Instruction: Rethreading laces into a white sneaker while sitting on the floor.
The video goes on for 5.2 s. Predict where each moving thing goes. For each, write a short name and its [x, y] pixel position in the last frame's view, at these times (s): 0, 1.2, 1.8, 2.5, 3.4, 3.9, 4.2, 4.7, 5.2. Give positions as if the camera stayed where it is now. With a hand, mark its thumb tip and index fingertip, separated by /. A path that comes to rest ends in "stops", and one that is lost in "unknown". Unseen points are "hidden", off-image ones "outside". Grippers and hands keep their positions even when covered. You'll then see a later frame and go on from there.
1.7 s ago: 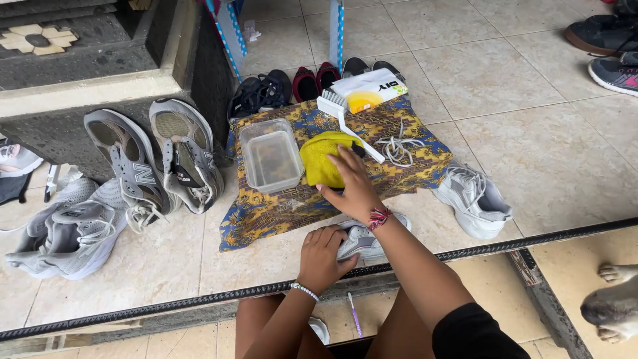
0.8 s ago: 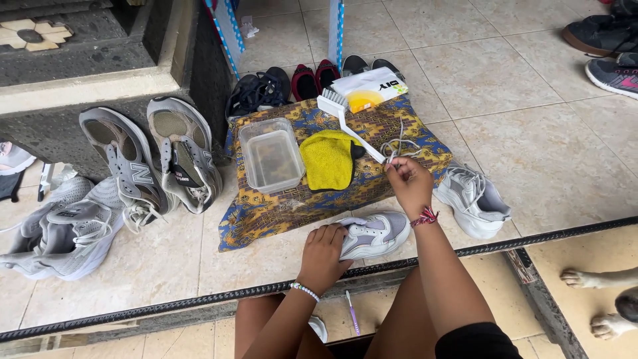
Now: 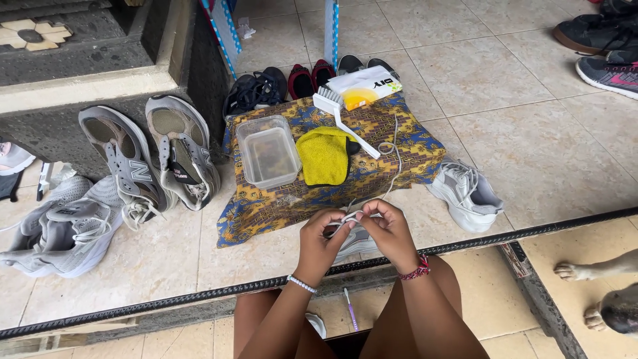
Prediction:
white shoelace: [377, 197] [366, 215] [360, 197] [351, 186] [352, 207] [351, 210] [363, 200] [356, 188] [372, 184]
left hand: [351, 219]/[347, 218] [345, 223]/[342, 227] [323, 212]/[320, 201] [355, 216]/[348, 215] [339, 209]/[338, 212] [344, 208]/[344, 208] [331, 222]/[326, 208] [271, 195]/[277, 202] [326, 214]/[325, 214]
right hand: [360, 216]/[362, 216] [378, 218]/[376, 216] [366, 198]/[368, 191] [362, 183]/[362, 183] [356, 213]/[357, 208] [340, 228]/[331, 206] [378, 197]/[372, 188] [425, 170]/[421, 177] [402, 148]/[408, 139]

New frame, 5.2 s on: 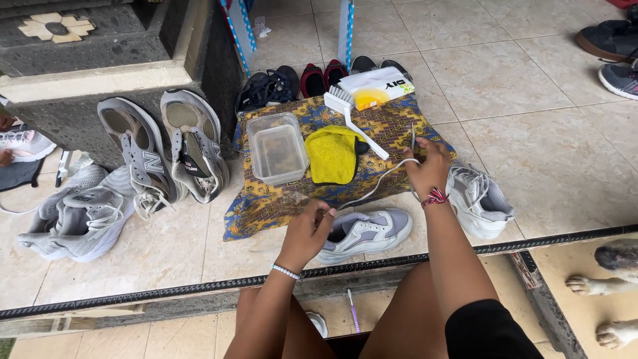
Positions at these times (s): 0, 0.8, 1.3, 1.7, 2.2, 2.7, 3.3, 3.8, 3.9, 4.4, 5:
white and lavender sneaker: [365, 234] [365, 234] [365, 234] [377, 240] [350, 242] [349, 242] [347, 242] [349, 242] [349, 242] [351, 242] [355, 246]
white shoelace: [379, 183] [370, 192] [384, 198] [296, 240] [361, 205] [360, 204] [361, 201] [362, 203] [363, 203] [357, 202] [358, 206]
left hand: [331, 211]/[330, 212] [310, 191]/[313, 185] [341, 226]/[342, 205] [376, 223]/[369, 222] [349, 207]/[354, 208] [350, 208]/[354, 206] [348, 207]/[354, 206] [351, 205]/[357, 212] [352, 207]/[355, 209] [350, 191]/[352, 191] [352, 195]/[350, 185]
right hand: [411, 150]/[418, 141] [420, 168]/[409, 168] [408, 187]/[417, 142] [397, 178]/[385, 169] [368, 213]/[363, 211] [361, 214]/[361, 213] [357, 214]/[356, 212] [362, 217]/[362, 214] [364, 216]/[371, 210] [364, 217]/[366, 203] [359, 207]/[358, 206]

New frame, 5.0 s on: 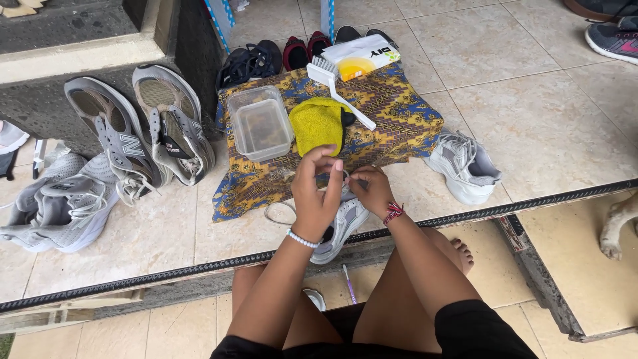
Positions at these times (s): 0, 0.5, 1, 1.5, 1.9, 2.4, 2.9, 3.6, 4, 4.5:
white and lavender sneaker: [345, 218] [354, 211] [353, 205] [338, 214] [339, 213] [348, 204] [339, 209] stops
white shoelace: [345, 176] [343, 168] [344, 156] [335, 175] [340, 182] [366, 173] [383, 175] [376, 186] [371, 185] [361, 178]
left hand: [336, 161]/[334, 151] [349, 201]/[346, 187] [343, 176]/[347, 186] [311, 158]/[324, 160] [305, 161]/[317, 160] [347, 217]/[325, 182] [321, 171]/[314, 169] [269, 120]/[292, 132] [340, 95]/[353, 112] [368, 159]/[369, 163]
right hand: [348, 180]/[347, 179] [350, 171]/[346, 173] [362, 158]/[351, 148] [360, 204]/[358, 196] [370, 193]/[374, 190] [415, 159]/[423, 164] [497, 125]/[503, 134] [514, 173]/[517, 180] [419, 141]/[422, 140] [377, 133]/[381, 132]

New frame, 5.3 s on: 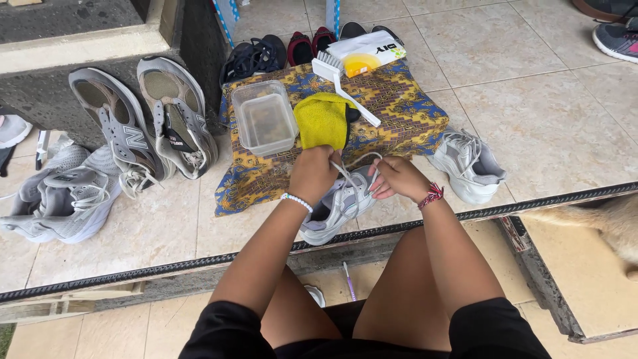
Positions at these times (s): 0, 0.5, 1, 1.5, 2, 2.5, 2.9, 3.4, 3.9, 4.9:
white and lavender sneaker: [340, 206] [339, 201] [348, 205] [350, 210] [353, 209] [353, 207] [354, 206] [351, 208] [353, 201] [355, 200]
white shoelace: [353, 174] [352, 170] [355, 181] [357, 186] [348, 177] [352, 187] [350, 185] [348, 181] [352, 185] [352, 187]
left hand: [335, 158]/[333, 166] [348, 198]/[346, 188] [355, 200]/[356, 193] [355, 200]/[357, 193] [325, 165]/[362, 183] [361, 202]/[360, 179] [349, 170]/[361, 192] [346, 187]/[342, 165] [369, 196]/[356, 176] [363, 196]/[355, 172]
right hand: [375, 163]/[370, 175] [364, 176]/[361, 168] [365, 182]/[363, 176] [370, 177]/[368, 172] [359, 170]/[358, 166] [364, 182]/[363, 178] [372, 176]/[369, 170] [359, 182]/[356, 177] [362, 185]/[358, 179] [361, 187]/[360, 181]

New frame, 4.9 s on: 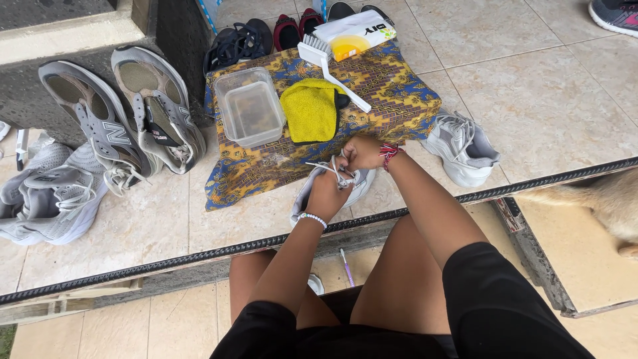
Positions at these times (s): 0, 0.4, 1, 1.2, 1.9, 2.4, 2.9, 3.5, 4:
white and lavender sneaker: [339, 187] [338, 187] [339, 189] [336, 190] [321, 186] [328, 188] stops
white shoelace: [339, 174] [339, 174] [340, 174] [341, 176] [329, 177] [333, 173] [343, 184] [341, 187] [351, 186]
left hand: [350, 182]/[340, 158] [352, 185]/[344, 172] [352, 183]/[343, 178] [353, 183]/[347, 179] [338, 176]/[330, 183] [337, 164]/[345, 155] [353, 189]/[351, 171] [353, 189]/[349, 172] [356, 189]/[352, 191]
right hand: [349, 174]/[347, 167] [350, 176]/[348, 170] [350, 181]/[348, 173] [351, 181]/[346, 176] [339, 165]/[338, 162] [351, 173]/[355, 171] [356, 176]/[355, 171] [360, 179]/[351, 174] [362, 179]/[359, 178]

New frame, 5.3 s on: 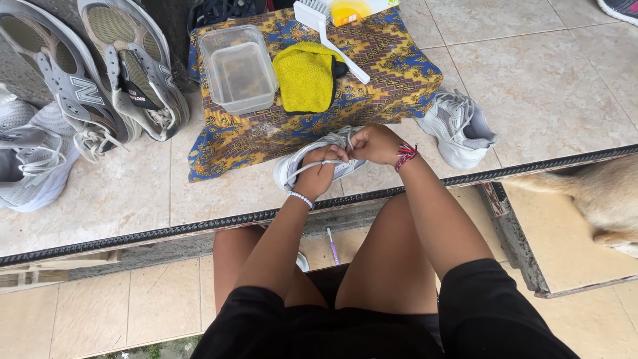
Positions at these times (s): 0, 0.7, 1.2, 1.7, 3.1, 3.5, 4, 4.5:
white and lavender sneaker: [321, 161] [331, 163] stops
white shoelace: [334, 158] [338, 150] [352, 133] [354, 151] [344, 141] [344, 140] [342, 142] [340, 145]
left hand: [332, 143]/[349, 157] [286, 147]/[288, 137] [319, 137]/[316, 117] [346, 171]/[349, 161] [353, 165]/[349, 162] stops
right hand: [350, 158]/[350, 155] [356, 159]/[352, 153] [365, 152]/[374, 114] [370, 162]/[363, 157] [356, 155]/[354, 159] [356, 159]/[357, 162] stops

